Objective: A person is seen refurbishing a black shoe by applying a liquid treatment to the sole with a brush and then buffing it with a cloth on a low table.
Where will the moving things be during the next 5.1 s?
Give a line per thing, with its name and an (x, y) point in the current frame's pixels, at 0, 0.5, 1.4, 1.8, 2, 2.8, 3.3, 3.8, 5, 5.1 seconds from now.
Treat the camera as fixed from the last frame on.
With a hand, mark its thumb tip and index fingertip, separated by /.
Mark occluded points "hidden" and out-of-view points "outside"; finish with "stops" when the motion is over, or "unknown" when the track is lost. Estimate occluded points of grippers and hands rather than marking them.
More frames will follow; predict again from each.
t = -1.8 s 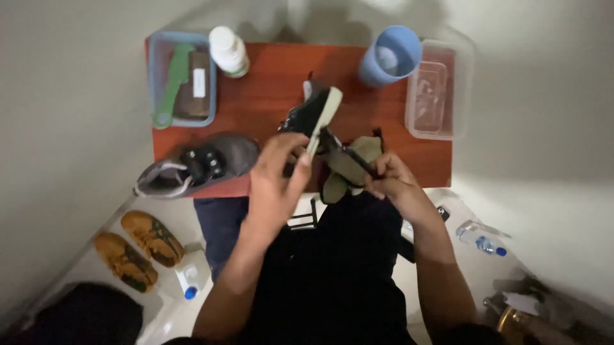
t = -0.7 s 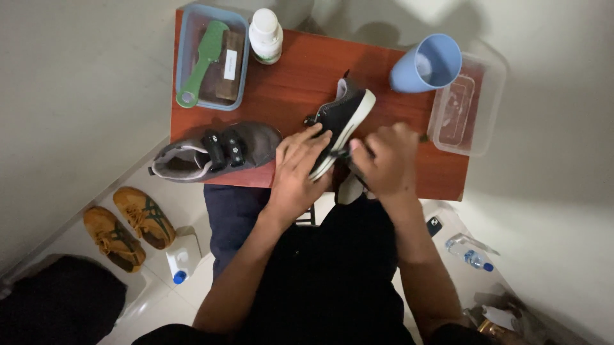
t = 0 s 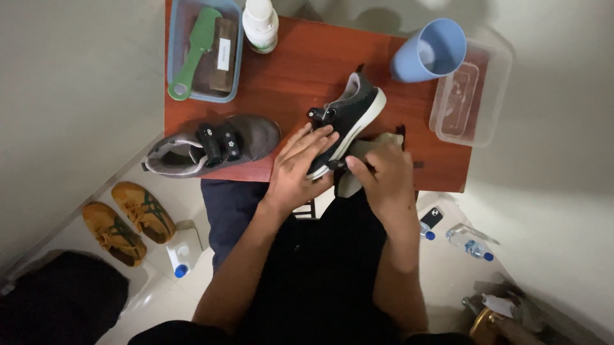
black shoe with white sole: (345, 120) (345, 128) (354, 130) (355, 130) (351, 129) (341, 127) (343, 126) stops
small black brush: (365, 164) (379, 157) (374, 168) (378, 166) (359, 178) (359, 182) (362, 177) (366, 178) (379, 164) (374, 170)
left hand: (333, 158)/(333, 137) (332, 161)/(337, 138) (342, 164)/(340, 140) (342, 166)/(343, 140) (339, 168)/(340, 137) (336, 171)/(329, 135) (336, 167)/(334, 137) stops
right hand: (344, 152)/(374, 178) (360, 144)/(386, 176) (351, 159)/(370, 178) (358, 155)/(381, 182) (333, 171)/(361, 190) (336, 168)/(366, 198) (343, 166)/(373, 194) (350, 166)/(373, 197) (367, 149)/(376, 177) (361, 159)/(369, 186)

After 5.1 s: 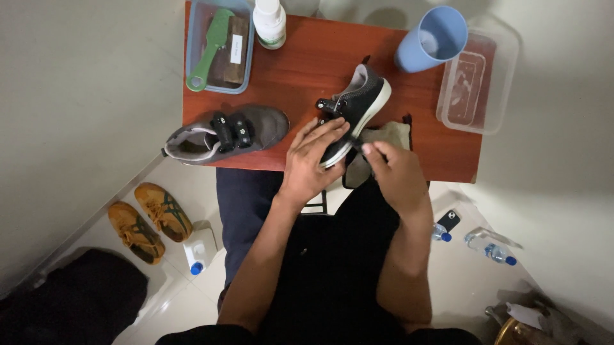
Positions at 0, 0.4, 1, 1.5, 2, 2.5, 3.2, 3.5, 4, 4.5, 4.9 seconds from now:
small black brush: (380, 155) (384, 151) (375, 157) (381, 151) (385, 149) (385, 148) (377, 154) (382, 151) (381, 153) (380, 154) (370, 167)
right hand: (367, 144)/(375, 172) (371, 143)/(381, 166) (363, 144)/(378, 172) (368, 140)/(381, 169) (372, 138)/(382, 163) (371, 131)/(385, 162) (365, 141)/(381, 174) (370, 139)/(380, 164) (367, 142)/(377, 167) (367, 142)/(376, 168) (353, 156)/(364, 175)

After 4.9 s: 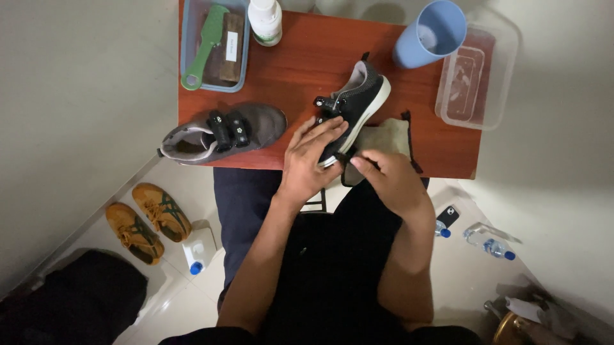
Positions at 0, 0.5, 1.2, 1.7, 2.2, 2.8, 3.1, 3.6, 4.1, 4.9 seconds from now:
small black brush: (369, 165) (368, 165) (385, 145) (385, 145) (381, 151) (385, 146) (373, 162) (372, 164) (373, 162) (386, 143)
right hand: (351, 155)/(363, 173) (355, 155)/(357, 164) (373, 131)/(381, 158) (373, 134)/(383, 158) (365, 143)/(374, 164) (372, 132)/(379, 160) (357, 151)/(372, 175) (356, 153)/(365, 172) (355, 150)/(377, 178) (373, 131)/(382, 159)

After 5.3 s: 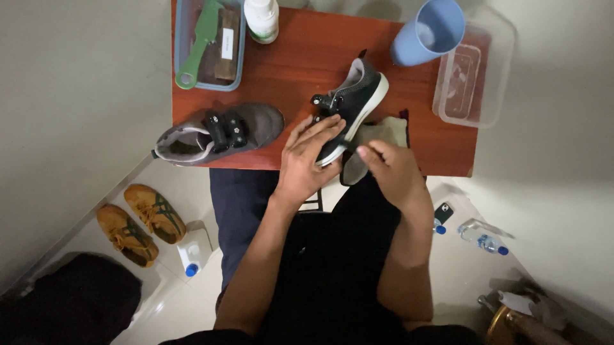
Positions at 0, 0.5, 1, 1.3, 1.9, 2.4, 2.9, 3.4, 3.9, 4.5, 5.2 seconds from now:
small black brush: (373, 155) (374, 155) (368, 163) (381, 141) (387, 142) (383, 143) (382, 145) (376, 149) (375, 146) (365, 157) (375, 143)
right hand: (361, 145)/(375, 170) (360, 143)/(372, 167) (352, 154)/(366, 174) (366, 127)/(374, 156) (375, 131)/(379, 147) (370, 134)/(375, 150) (370, 136)/(381, 162) (363, 136)/(377, 165) (359, 138)/(372, 162) (345, 148)/(370, 174) (361, 133)/(373, 158)

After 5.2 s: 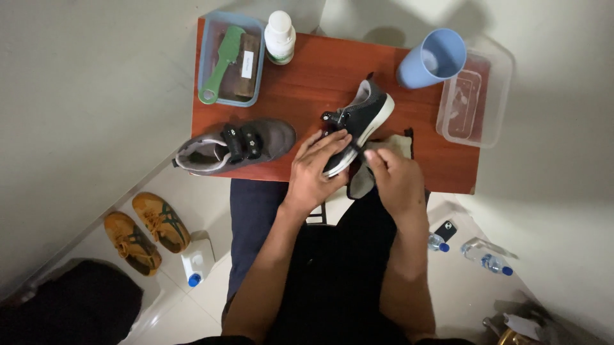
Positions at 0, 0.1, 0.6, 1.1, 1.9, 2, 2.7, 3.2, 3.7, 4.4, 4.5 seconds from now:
small black brush: (380, 160) (373, 169) (374, 172) (377, 173) (384, 159) (390, 153) (381, 171) (385, 166) (388, 162) (393, 155) (386, 163)
right hand: (367, 150)/(378, 174) (359, 158)/(379, 188) (357, 159)/(385, 189) (361, 159)/(386, 189) (371, 151)/(377, 164) (380, 140)/(384, 155) (368, 163)/(370, 168) (373, 158)/(374, 159) (377, 155)/(378, 155) (384, 147)/(380, 154) (375, 152)/(376, 166)

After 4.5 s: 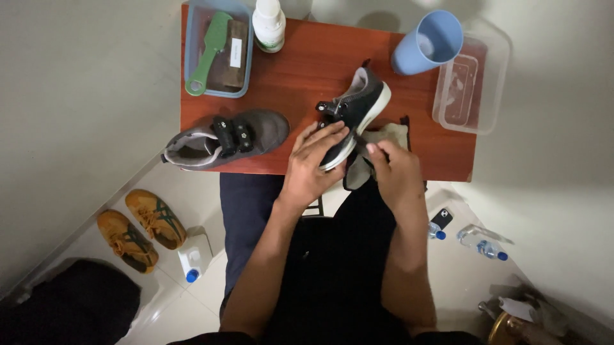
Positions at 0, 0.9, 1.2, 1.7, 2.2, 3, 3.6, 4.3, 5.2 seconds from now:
small black brush: (382, 153) (380, 158) (379, 161) (383, 157) (385, 153) (377, 159) (379, 157) (389, 144) (369, 169)
right hand: (370, 143)/(372, 157) (367, 153)/(369, 160) (366, 157)/(368, 164) (370, 155)/(372, 157) (372, 147)/(373, 148) (361, 153)/(365, 158) (363, 151)/(366, 151) (380, 138)/(378, 148) (353, 159)/(355, 156)

